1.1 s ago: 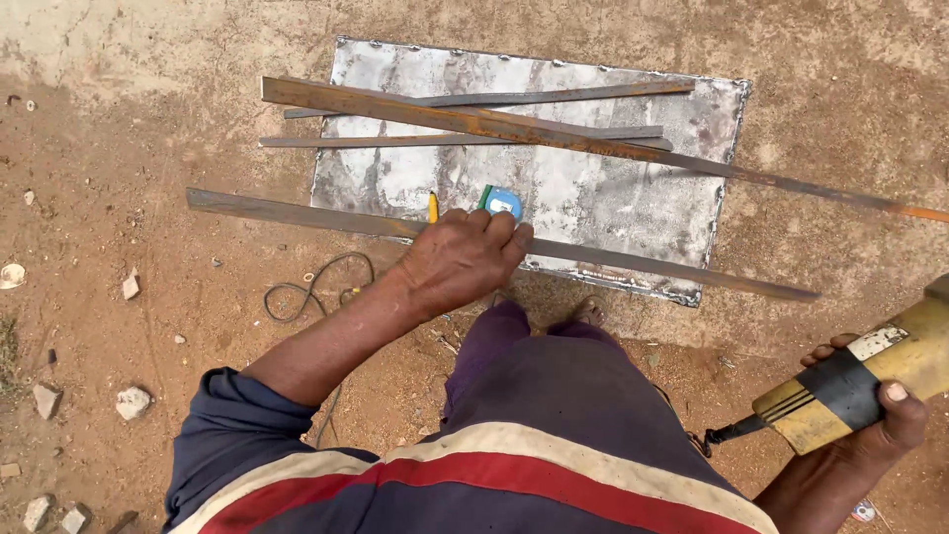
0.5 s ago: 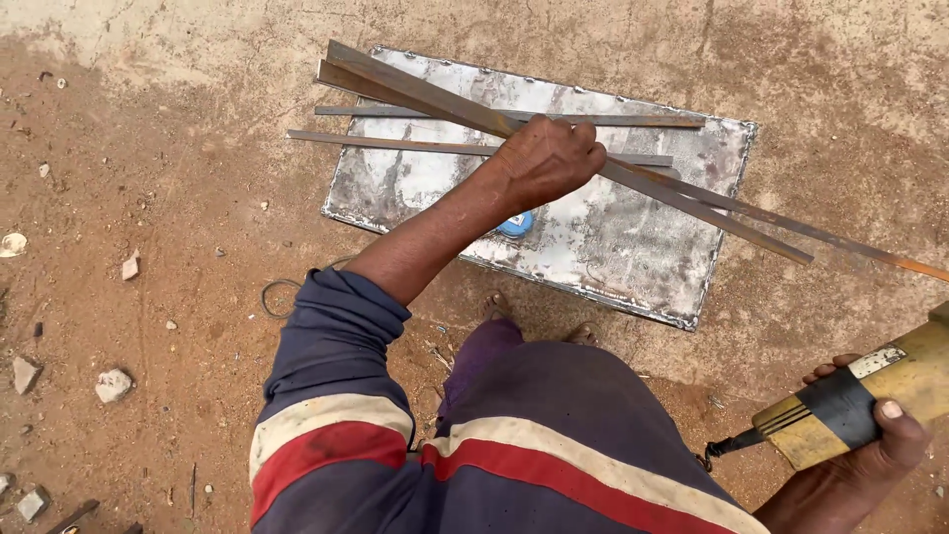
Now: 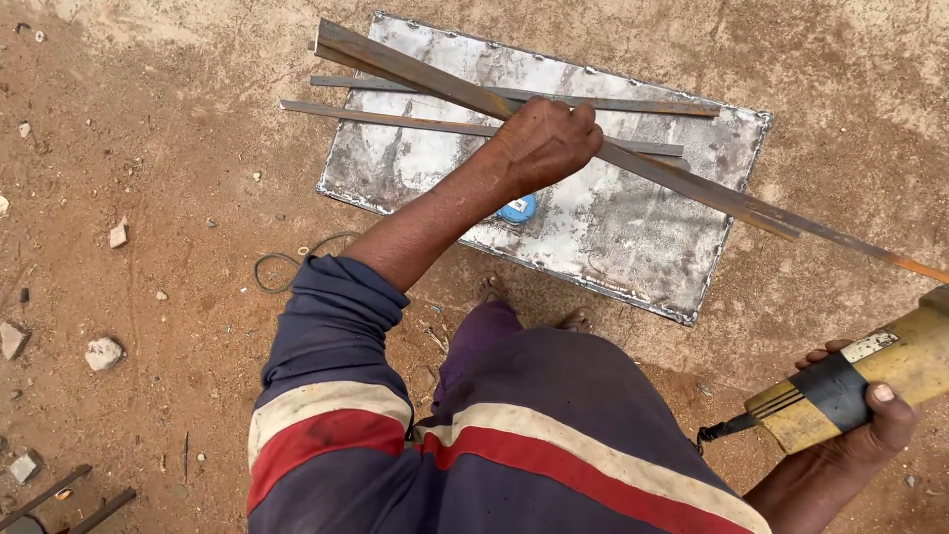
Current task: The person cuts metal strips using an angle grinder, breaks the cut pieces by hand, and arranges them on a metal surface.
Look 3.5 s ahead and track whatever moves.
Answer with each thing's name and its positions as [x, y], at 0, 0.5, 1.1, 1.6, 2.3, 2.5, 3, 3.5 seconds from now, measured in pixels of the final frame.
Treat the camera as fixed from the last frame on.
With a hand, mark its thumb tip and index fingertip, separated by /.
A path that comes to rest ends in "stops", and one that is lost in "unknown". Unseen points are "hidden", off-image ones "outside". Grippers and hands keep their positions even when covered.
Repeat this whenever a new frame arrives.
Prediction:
yellow angle grinder with green disc: [863, 374] [861, 370] [891, 357] [806, 347] [800, 325] [797, 323] [805, 330] [794, 333]
grey flat metal strip: [560, 133] [551, 134] [555, 142] [550, 166] [531, 176] [529, 180] stops
long rusty metal strip: [630, 160] [630, 160] [615, 162] [608, 182] [586, 194] [582, 197] stops
left hand: [572, 141]/[576, 131] [568, 143]/[575, 129] [555, 152]/[549, 139] [521, 170]/[511, 146] [484, 175]/[477, 154] [488, 179]/[482, 158] [486, 181]/[479, 164] [484, 181]/[474, 165]
right hand: [867, 390]/[858, 351] [867, 380]/[867, 342] [845, 386]/[841, 354] [780, 375]/[807, 354] [774, 365]/[836, 338] [771, 365]/[833, 339] [773, 366]/[839, 345] [763, 368]/[829, 347]

